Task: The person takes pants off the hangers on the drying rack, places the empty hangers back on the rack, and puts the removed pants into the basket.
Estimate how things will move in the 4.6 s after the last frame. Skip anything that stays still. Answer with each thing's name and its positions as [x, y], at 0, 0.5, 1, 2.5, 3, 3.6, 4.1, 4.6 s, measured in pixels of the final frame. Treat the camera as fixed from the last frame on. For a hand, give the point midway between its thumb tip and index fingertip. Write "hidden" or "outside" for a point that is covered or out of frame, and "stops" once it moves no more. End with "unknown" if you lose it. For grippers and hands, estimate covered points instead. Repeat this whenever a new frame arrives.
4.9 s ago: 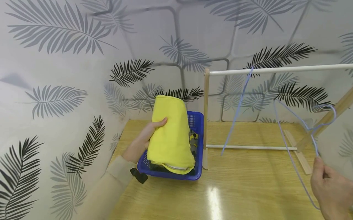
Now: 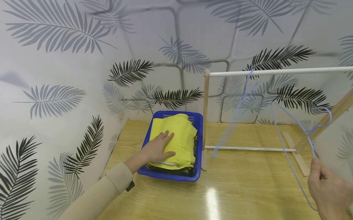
left hand: [176, 140] [179, 144] [180, 147] [185, 137] [189, 138] [190, 140] unknown

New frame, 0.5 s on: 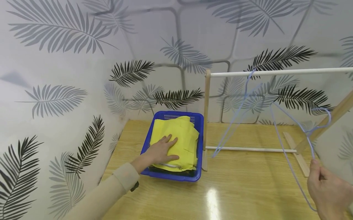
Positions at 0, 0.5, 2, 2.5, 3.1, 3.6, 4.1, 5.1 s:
left hand: [179, 144] [181, 148] [186, 137] [190, 138] [190, 140] unknown

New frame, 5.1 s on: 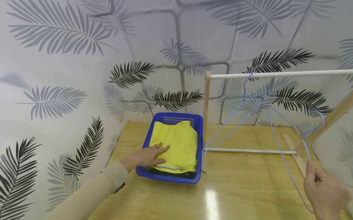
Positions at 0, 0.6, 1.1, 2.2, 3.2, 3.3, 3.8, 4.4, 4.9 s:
light blue wire hanger: [295, 149] [293, 148] [292, 148] [294, 145] [303, 139] [304, 137] [306, 132] [307, 120] [308, 114]
left hand: [170, 149] [172, 154] [172, 154] [190, 132] [203, 121] [204, 120] [204, 117] stops
right hand: [303, 171] [301, 170] [301, 170] [304, 161] [313, 158] [314, 158] [320, 151] [323, 140] [323, 133]

